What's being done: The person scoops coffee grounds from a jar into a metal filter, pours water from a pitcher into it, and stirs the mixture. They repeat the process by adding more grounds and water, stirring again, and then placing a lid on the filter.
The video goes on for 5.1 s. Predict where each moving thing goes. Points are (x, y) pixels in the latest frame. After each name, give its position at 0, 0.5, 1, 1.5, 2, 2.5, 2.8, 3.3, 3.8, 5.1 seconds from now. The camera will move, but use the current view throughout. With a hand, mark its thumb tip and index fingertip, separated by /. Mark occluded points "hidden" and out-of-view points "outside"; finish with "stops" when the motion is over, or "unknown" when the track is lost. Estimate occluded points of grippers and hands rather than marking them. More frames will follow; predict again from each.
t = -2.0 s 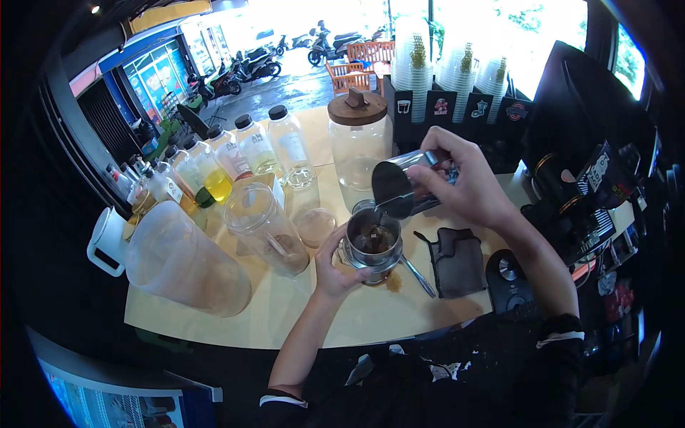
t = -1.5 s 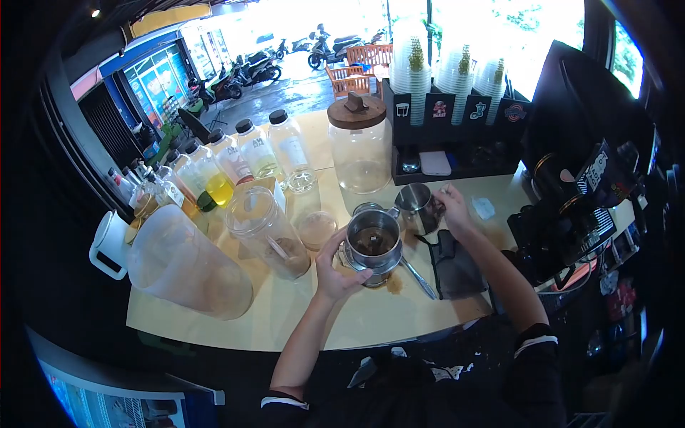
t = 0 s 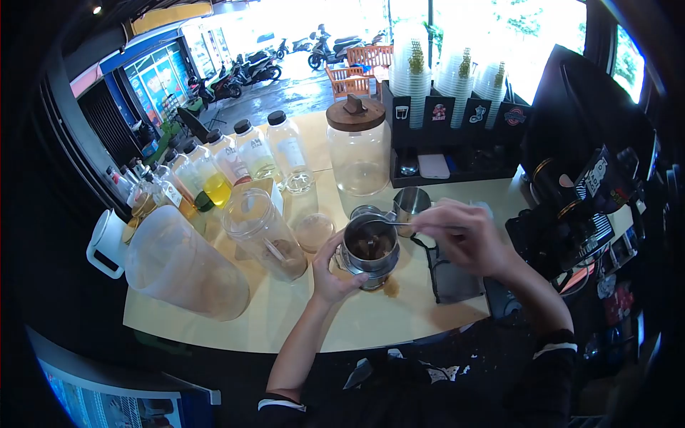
metal spoon: (407, 224) (389, 236) (397, 243) (396, 249) (394, 245) (402, 248) (396, 249) (398, 250) (403, 247) (429, 268)
left hand: (369, 272)/(350, 230) (369, 271)/(350, 229) (391, 263)/(352, 224) (389, 265)/(353, 216) (382, 261)/(353, 210) (376, 265)/(358, 203) (369, 264)/(362, 202) (367, 266)/(365, 203) (372, 268)/(367, 204) unknown
right hand: (428, 221)/(420, 214) (401, 249)/(390, 237) (404, 257)/(393, 241) (401, 259)/(393, 243) (403, 259)/(398, 243) (417, 258)/(402, 243) (418, 262)/(399, 245) (421, 263)/(402, 246) (421, 263)/(406, 250) (433, 273)/(428, 262)

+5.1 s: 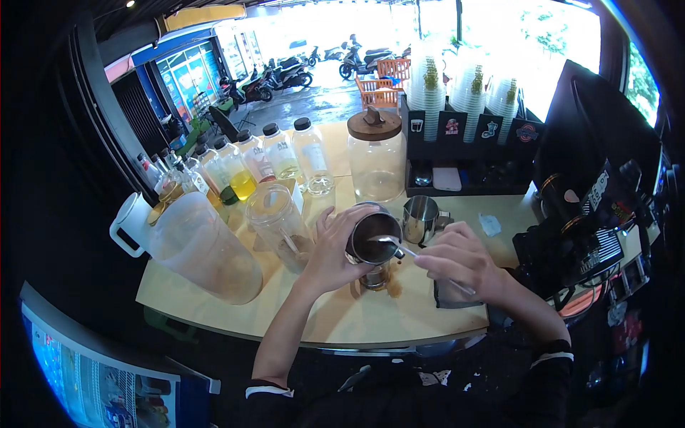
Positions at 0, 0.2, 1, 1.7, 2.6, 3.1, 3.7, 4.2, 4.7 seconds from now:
metal spoon: (413, 255) (420, 253) (405, 259) (403, 256) (400, 255) (401, 262) (405, 256) (401, 266) (401, 261)
right hand: (425, 268)/(417, 255) (429, 269)/(421, 259) (419, 279)/(407, 264) (416, 272)/(406, 261) (416, 272)/(404, 257) (415, 275)/(406, 258) (417, 277)/(411, 264) (416, 280)/(405, 269) (414, 280)/(405, 266)

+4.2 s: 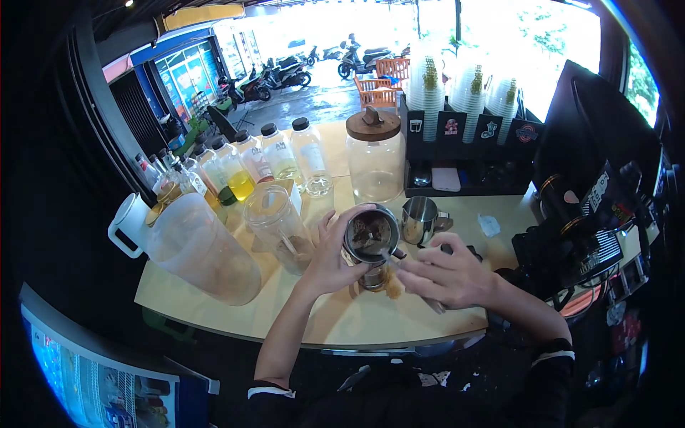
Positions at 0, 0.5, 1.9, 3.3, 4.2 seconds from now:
small steel pitcher: (418, 219) (418, 219) (418, 219) (420, 221) (415, 196)
metal spoon: (400, 269) (400, 263) (409, 230) (343, 210) (329, 211)
left hand: (376, 261)/(368, 204) (375, 261)/(371, 207) (381, 261)/(364, 212) (349, 210)/(347, 203) (335, 209)/(327, 203)
right hand: (415, 282)/(404, 271) (413, 282)/(404, 268) (411, 238)/(412, 223) (443, 214)/(445, 212) (425, 174)/(435, 174)

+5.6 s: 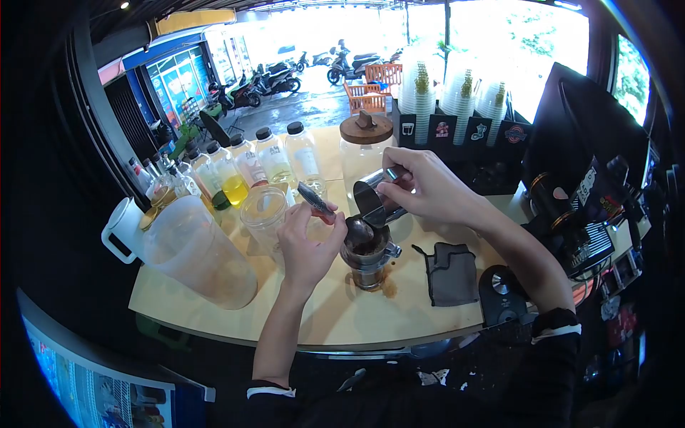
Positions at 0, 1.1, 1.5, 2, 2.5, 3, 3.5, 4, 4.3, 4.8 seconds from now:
small steel pitcher: (383, 196) (374, 196) (390, 193) (388, 200) (370, 197) (389, 194) (391, 203) (388, 198) (395, 197) (422, 216)
metal spoon: (334, 215) (312, 219) (317, 220) (319, 221) (317, 225) (322, 224) (327, 223) (333, 223) stops
left hand: (338, 215)/(330, 208) (318, 219)/(309, 210) (322, 219)/(313, 211) (324, 218)/(316, 213) (322, 225)/(314, 219) unknown
right hand: (384, 186)/(397, 177) (373, 187)/(393, 177) (390, 179)/(407, 171) (388, 187)/(409, 180) (372, 185)/(388, 176) (393, 182)/(409, 173) (393, 193)/(415, 185) (389, 193)/(407, 185) (397, 188)/(414, 182) (431, 195)/(438, 199)

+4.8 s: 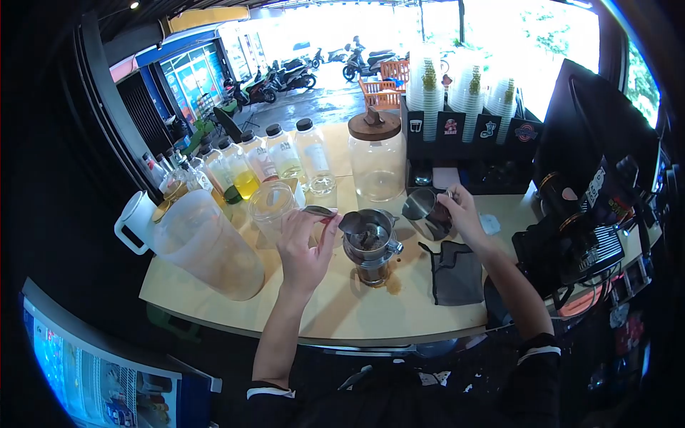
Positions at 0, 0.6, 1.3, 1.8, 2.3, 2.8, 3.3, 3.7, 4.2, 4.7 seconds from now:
small steel pitcher: (427, 213) (420, 224) (410, 233) stops
metal spoon: (335, 217) (336, 217) (383, 220) (384, 216) (392, 219) (397, 223) (391, 219) (385, 215) (390, 207) (406, 190)
metal coffee filter cup: (369, 238) (369, 238) (367, 236) (365, 231) (364, 228) (368, 229) (369, 231) (368, 230) (368, 229) (364, 225)
left hand: (337, 216)/(331, 212) (342, 217)/(338, 212) (378, 258)/(347, 210) (380, 248)/(356, 209) (366, 255)/(359, 201) (368, 256)/(367, 200) (369, 259)/(370, 203) (368, 256)/(367, 201) (365, 253)/(368, 201) (369, 249)/(360, 195)
right hand: (437, 192)/(443, 196) (439, 211)/(442, 212) (396, 235)/(386, 221) (398, 225)/(392, 217) (412, 214)/(395, 214) (412, 211)/(393, 218) (402, 205)/(392, 215) (396, 200)/(387, 211) (400, 192)/(392, 200) (431, 170)/(420, 171)

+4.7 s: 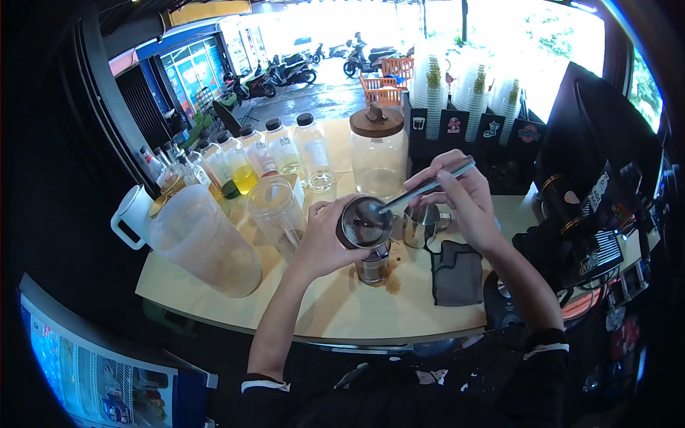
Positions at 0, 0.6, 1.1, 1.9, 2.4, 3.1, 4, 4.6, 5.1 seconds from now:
small steel pitcher: (420, 224) (420, 224) (420, 224) (420, 224) (424, 218) (415, 206) (382, 213) (391, 204) (389, 200)
metal spoon: (417, 192) (448, 216) (417, 260) (411, 269) stops
right hand: (437, 170)/(426, 171) (477, 210)/(464, 212) (422, 270)/(418, 263) (458, 215)/(458, 203) (443, 211)/(445, 217) (422, 190)/(431, 184) (393, 207)/(400, 195) (399, 198)/(406, 186) (398, 194)/(406, 181)

